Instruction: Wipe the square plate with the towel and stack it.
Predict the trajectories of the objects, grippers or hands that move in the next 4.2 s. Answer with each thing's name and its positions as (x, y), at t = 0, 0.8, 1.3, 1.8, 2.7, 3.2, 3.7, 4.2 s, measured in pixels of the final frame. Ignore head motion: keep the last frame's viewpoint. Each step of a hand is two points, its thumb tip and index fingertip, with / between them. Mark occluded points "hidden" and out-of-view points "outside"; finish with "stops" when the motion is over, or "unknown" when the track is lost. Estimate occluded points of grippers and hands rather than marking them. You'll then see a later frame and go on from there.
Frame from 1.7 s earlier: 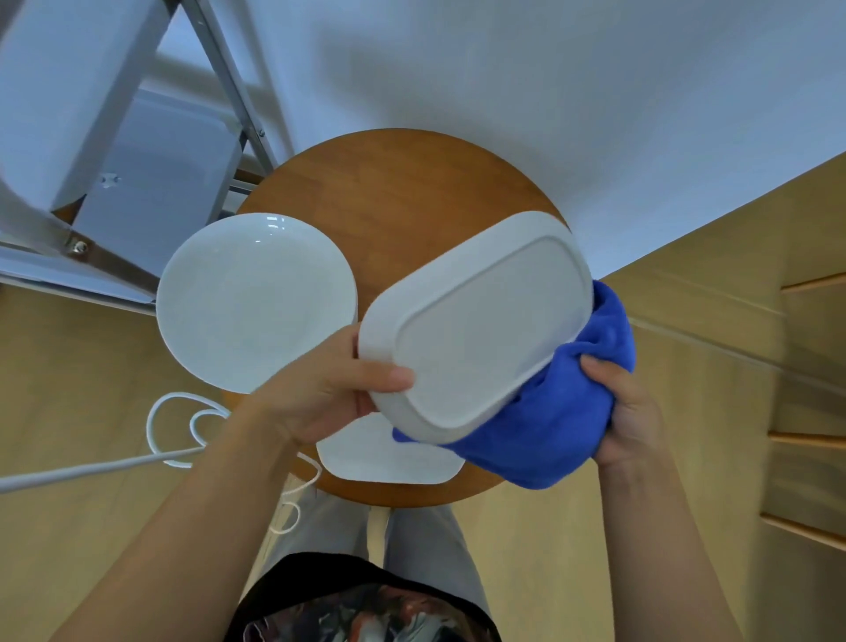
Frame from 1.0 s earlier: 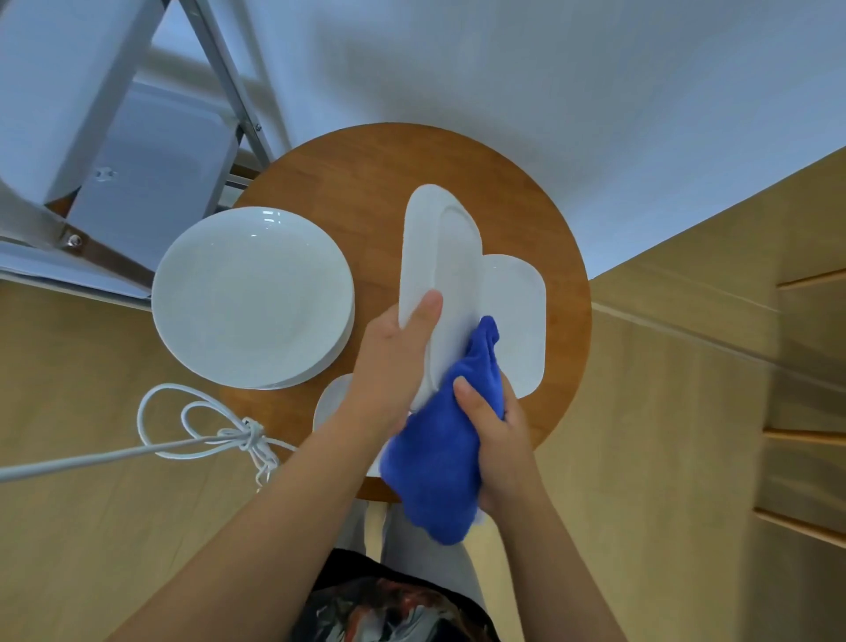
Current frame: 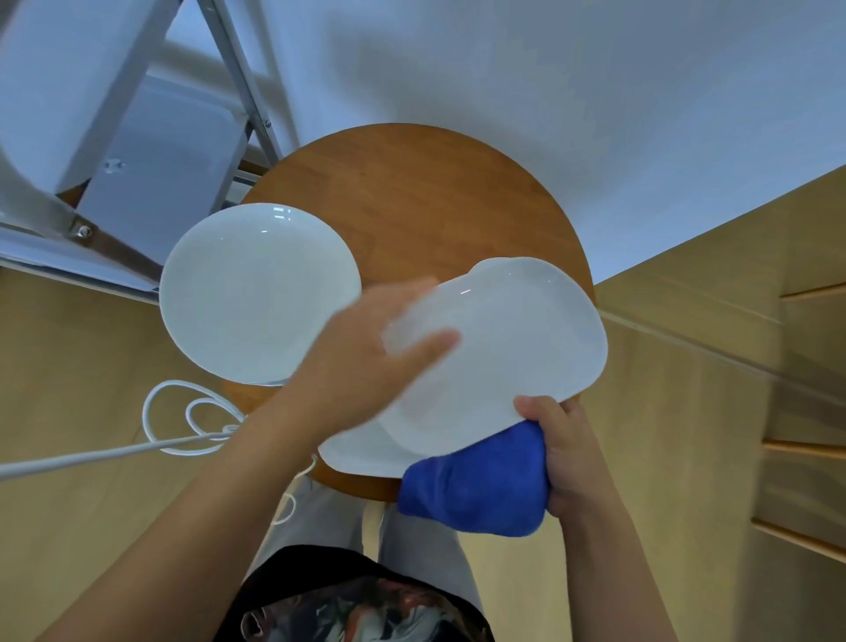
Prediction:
blue towel: (482, 486) (470, 327) (439, 391) (530, 432) (529, 420) (528, 397) (540, 394) (495, 346)
white rounded rectangular plate: (489, 357) (434, 351) (416, 337) (401, 411) (388, 427) (384, 434) stops
white rounded rectangular plate: (514, 329) (514, 329) (514, 329) (514, 329) (514, 329) (514, 329) (517, 292) (557, 309)
left hand: (459, 325)/(445, 263) (426, 296)/(450, 314) (371, 300)/(398, 313) (364, 399)/(370, 390) (386, 466)/(391, 476) (467, 357)/(445, 368) (453, 313)/(455, 320) (444, 321)/(461, 330)
right hand: (511, 405)/(491, 386) (429, 315)/(473, 249) (392, 468)/(383, 413) (523, 435)/(537, 397) (522, 414)/(527, 378) (523, 375)/(528, 343) (542, 359)/(546, 331) (442, 363)/(449, 308)

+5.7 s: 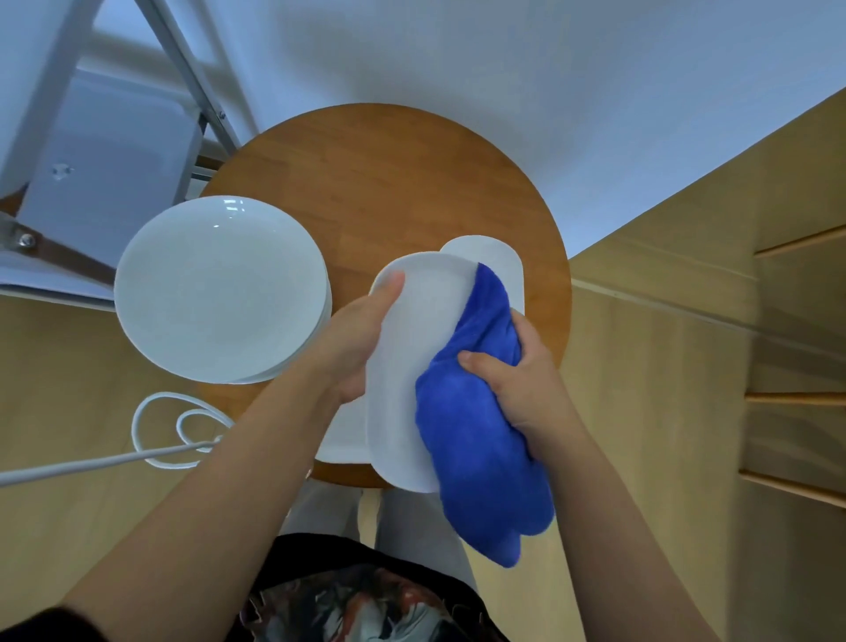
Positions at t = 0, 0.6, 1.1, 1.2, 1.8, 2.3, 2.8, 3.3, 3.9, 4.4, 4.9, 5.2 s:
blue towel: (478, 424) (502, 449) (464, 358) (448, 373) (480, 445) (527, 394) (444, 300) (425, 385) (531, 456) (548, 430) (464, 370) (463, 412)
white rounded rectangular plate: (434, 371) (412, 344) (451, 327) (440, 311) (456, 314) (412, 337) (418, 352) (384, 326) (450, 379) (445, 396) (428, 374) (398, 372)
left hand: (402, 269)/(426, 289) (377, 242)/(407, 255) (422, 230)/(455, 251) (399, 211)/(431, 234) (380, 231)/(382, 260) (402, 314)/(398, 261) (416, 268)/(448, 278) (337, 247)/(392, 267) (405, 271)/(457, 304) (462, 293)/(445, 256) (370, 283)/(388, 269) (319, 309)/(340, 306)
right hand: (459, 348)/(478, 304) (497, 388)/(493, 348) (423, 318)/(423, 302) (396, 358)/(398, 342) (462, 401)/(479, 371) (523, 361)/(519, 341) (424, 286)/(423, 238) (418, 430)/(397, 395) (497, 382)/(476, 361) (413, 391)/(428, 390) (386, 420)/(431, 323) (435, 466)/(414, 418)

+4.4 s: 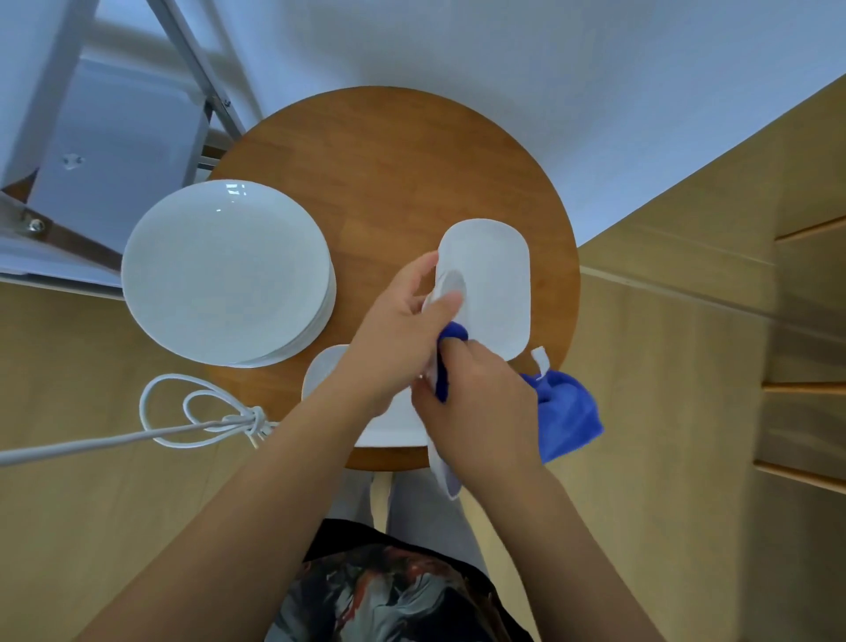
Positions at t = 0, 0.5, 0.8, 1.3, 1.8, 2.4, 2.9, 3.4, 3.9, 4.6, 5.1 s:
blue towel: (549, 410) (465, 351) (466, 395) (485, 431) (474, 419) (491, 403) (503, 384) (533, 350) (469, 280) (501, 283) (469, 311)
white rounded rectangular plate: (446, 377) (429, 356) (399, 354) (374, 390) (382, 393) stops
white rounded rectangular plate: (486, 287) (486, 287) (486, 287) (486, 287) (486, 287) (486, 287) (486, 269) (477, 243) (495, 238) (455, 247) (465, 240)
left hand: (461, 271)/(445, 236) (369, 264)/(388, 250) (320, 292)/(341, 289) (283, 383)/(289, 376) (293, 416)/(291, 410) (444, 320)/(425, 328) (431, 309)/(426, 321) (413, 259)/(428, 258) (416, 244)/(451, 249) (401, 266)/(418, 266) (393, 237)/(418, 251)
right hand: (413, 372)/(428, 371) (386, 400)/(432, 306) (437, 449)/(416, 402) (481, 403)/(484, 394) (461, 398)/(464, 383) (490, 373)/(498, 365) (509, 350)/(519, 342) (554, 331)/(541, 318) (426, 278)/(443, 226) (493, 212)/(599, 178) (468, 291)/(504, 284)

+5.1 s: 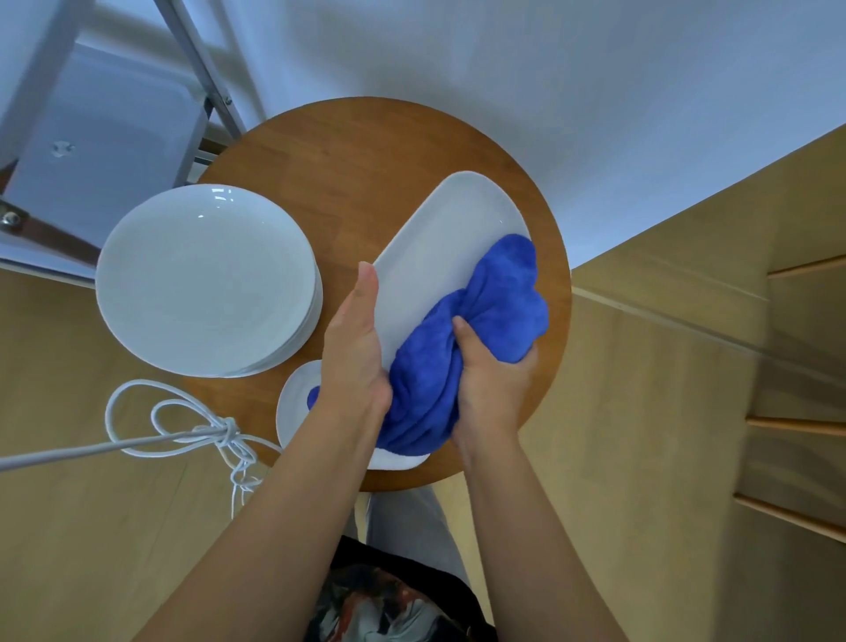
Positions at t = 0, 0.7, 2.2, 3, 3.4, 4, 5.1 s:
blue towel: (456, 338) (465, 388) (483, 469) (443, 332) (456, 352) (462, 359) (449, 422)
white rounded rectangular plate: (447, 285) (432, 298) (456, 322) (419, 346) (420, 388) (425, 384) (392, 372)
left hand: (381, 262)/(407, 275) (381, 220)/(413, 232) (359, 259)/(394, 279) (428, 261)/(466, 288) (414, 269)/(471, 288) (481, 369)/(466, 327) (381, 295)/(393, 301)
right hand: (456, 318)/(494, 312) (479, 358)/(522, 343) (497, 418)/(477, 359) (424, 348)/(460, 295) (448, 285)/(456, 255) (491, 251)/(463, 270) (444, 326)/(443, 321)

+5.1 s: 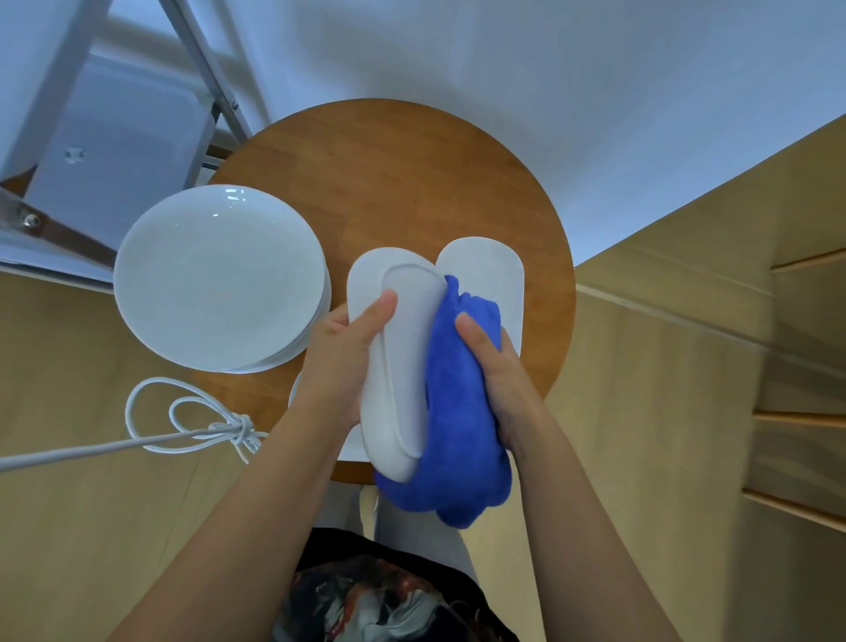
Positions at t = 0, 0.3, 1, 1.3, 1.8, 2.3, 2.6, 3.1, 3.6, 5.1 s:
blue towel: (459, 410) (444, 426) (478, 404) (439, 383) (503, 424) (512, 415) (534, 424) (524, 397) (523, 376) (458, 352)
white rounded rectangular plate: (403, 360) (404, 321) (438, 343) (421, 324) (373, 370) (352, 416) (359, 407) (365, 415) stops
white rounded rectangular plate: (485, 285) (485, 285) (485, 285) (485, 285) (485, 285) (485, 285) (485, 285) (485, 285) (495, 266) (412, 284)
left hand: (391, 286)/(403, 292) (383, 263)/(397, 274) (393, 295)/(408, 301) (405, 313)/(433, 331) (393, 379)/(381, 365) (438, 423)/(397, 368) (446, 412)/(411, 365) (444, 339)/(415, 343) (425, 315)/(419, 321) (398, 282)/(419, 303)
right hand: (453, 315)/(451, 313) (467, 340)/(460, 356) (496, 341)/(521, 331) (431, 347)/(467, 335) (513, 367)/(512, 362) (509, 360)/(518, 349) (522, 371)/(532, 359) (518, 345)/(532, 332) (518, 329)/(531, 326) (466, 288)/(491, 257)

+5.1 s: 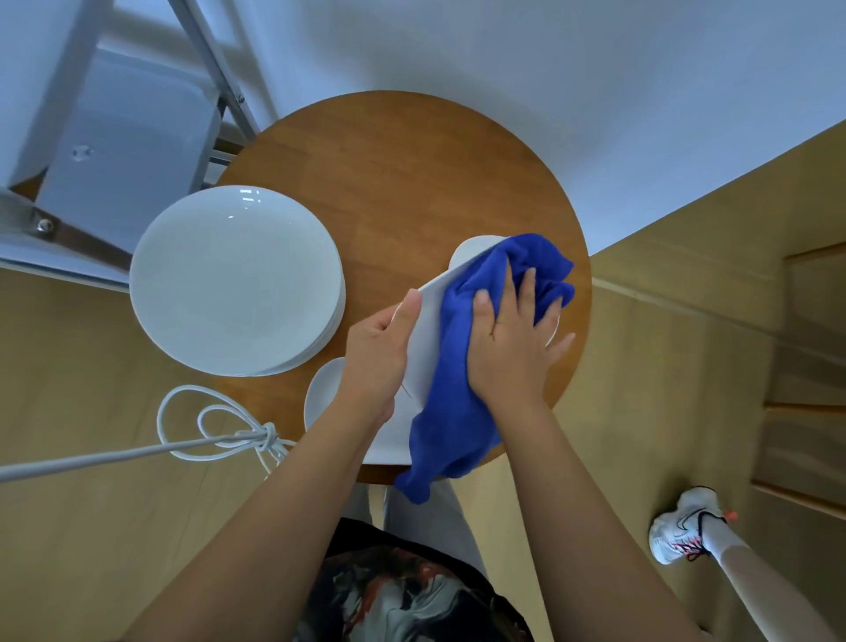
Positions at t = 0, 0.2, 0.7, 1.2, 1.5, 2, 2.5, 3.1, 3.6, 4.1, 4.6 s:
blue towel: (473, 357) (480, 369) (463, 360) (479, 387) (482, 367) (445, 405) (499, 413) (523, 420) (468, 416) (494, 386) (476, 492)
white rounded rectangular plate: (463, 331) (448, 325) (448, 302) (434, 343) (438, 326) (406, 322) (423, 381) (403, 388) (405, 395) (404, 361) (465, 378)
left hand: (414, 289)/(435, 309) (393, 282)/(417, 295) (379, 273)/(391, 275) (408, 279)/(423, 295) (400, 252)/(417, 269) (372, 280)/(386, 284) (371, 296)/(381, 308) (344, 316)/(364, 329) (349, 313)/(363, 330) (338, 287)/(364, 299) (429, 286)/(441, 306)
right hand: (482, 292)/(507, 260) (512, 278)/(540, 265) (483, 289)/(548, 292) (458, 346)/(514, 294) (461, 340)/(531, 284) (471, 353)/(494, 338) (492, 372)/(527, 338) (522, 384)/(575, 345) (454, 384)/(484, 378) (467, 430)/(489, 386) (447, 438)/(457, 426)

